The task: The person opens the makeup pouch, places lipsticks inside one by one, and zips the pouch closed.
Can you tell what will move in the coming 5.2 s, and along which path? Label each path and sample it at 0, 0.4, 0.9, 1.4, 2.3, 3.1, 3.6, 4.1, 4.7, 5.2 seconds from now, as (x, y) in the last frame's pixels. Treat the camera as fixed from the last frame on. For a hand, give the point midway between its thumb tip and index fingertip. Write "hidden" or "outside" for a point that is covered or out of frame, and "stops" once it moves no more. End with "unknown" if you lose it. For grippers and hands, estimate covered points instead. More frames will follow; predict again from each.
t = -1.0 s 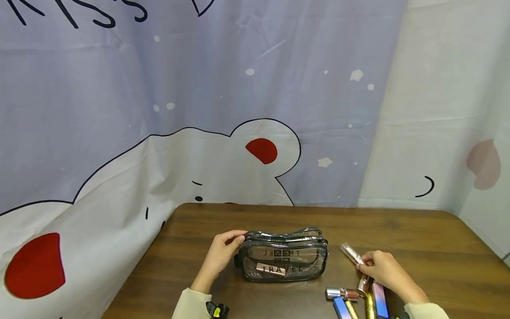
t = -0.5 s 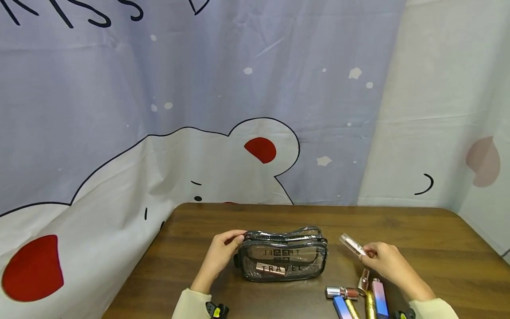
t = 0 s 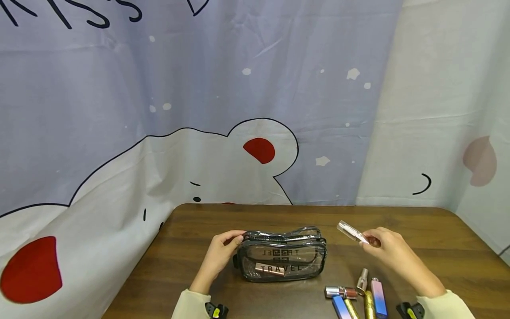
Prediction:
slim clear and silver lip gloss tube: (353, 233) (348, 226) (338, 222) (326, 223) (308, 231) (299, 237) (297, 241) (273, 260) stops
right hand: (359, 241) (355, 230) (345, 224) (334, 223) (315, 227) (301, 230) (297, 230) (303, 233) (312, 233) (324, 238)

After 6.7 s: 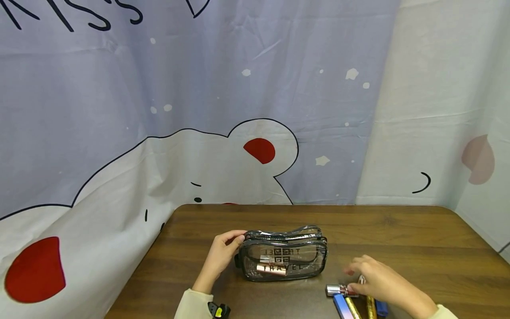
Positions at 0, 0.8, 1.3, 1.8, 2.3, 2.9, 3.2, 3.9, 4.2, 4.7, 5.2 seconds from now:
red lipstick with silver cap: (342, 291) (342, 291) (342, 290) (342, 289) (342, 289) (341, 288) (340, 286) (339, 284) (338, 280) (337, 275) (332, 264)
right hand: (344, 280) (344, 287) (346, 289) (347, 291) (349, 291) (346, 289) (345, 287) (346, 281) (346, 276) (344, 272) (338, 260)

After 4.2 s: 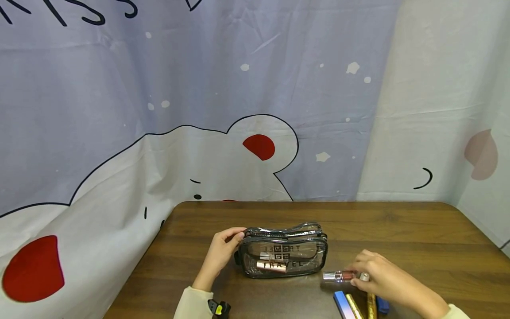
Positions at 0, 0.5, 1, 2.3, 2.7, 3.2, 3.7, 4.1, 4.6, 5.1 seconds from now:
red lipstick with silver cap: (339, 277) (337, 273) (333, 262) (319, 234) (312, 229) (307, 227) (302, 225) (300, 227) (296, 231) (295, 234)
right hand: (346, 274) (344, 269) (338, 257) (326, 229) (321, 225) (314, 222) (308, 220) (304, 220) (300, 224) (297, 229)

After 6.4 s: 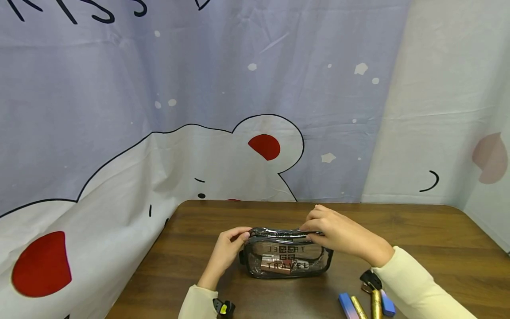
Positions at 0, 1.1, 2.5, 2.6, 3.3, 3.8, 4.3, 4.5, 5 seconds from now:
right hand: (302, 232) (310, 232) (336, 240) (338, 241) (354, 253) (365, 263) (367, 268) stops

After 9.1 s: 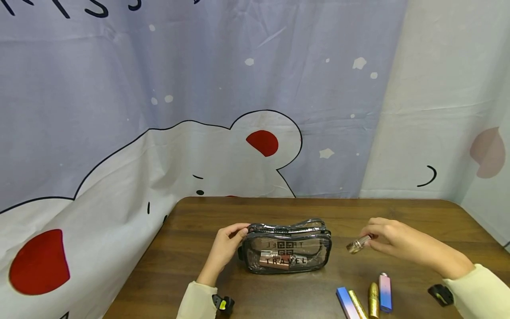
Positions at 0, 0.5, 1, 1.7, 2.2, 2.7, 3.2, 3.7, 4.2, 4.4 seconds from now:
short metallic rose-gold lipstick: (359, 244) (353, 233) (342, 224) (328, 220) (322, 222) (319, 223) (317, 226) (315, 228) stops
right hand: (360, 240) (354, 228) (343, 218) (329, 215) (323, 218) (319, 219) (317, 220) (315, 224) stops

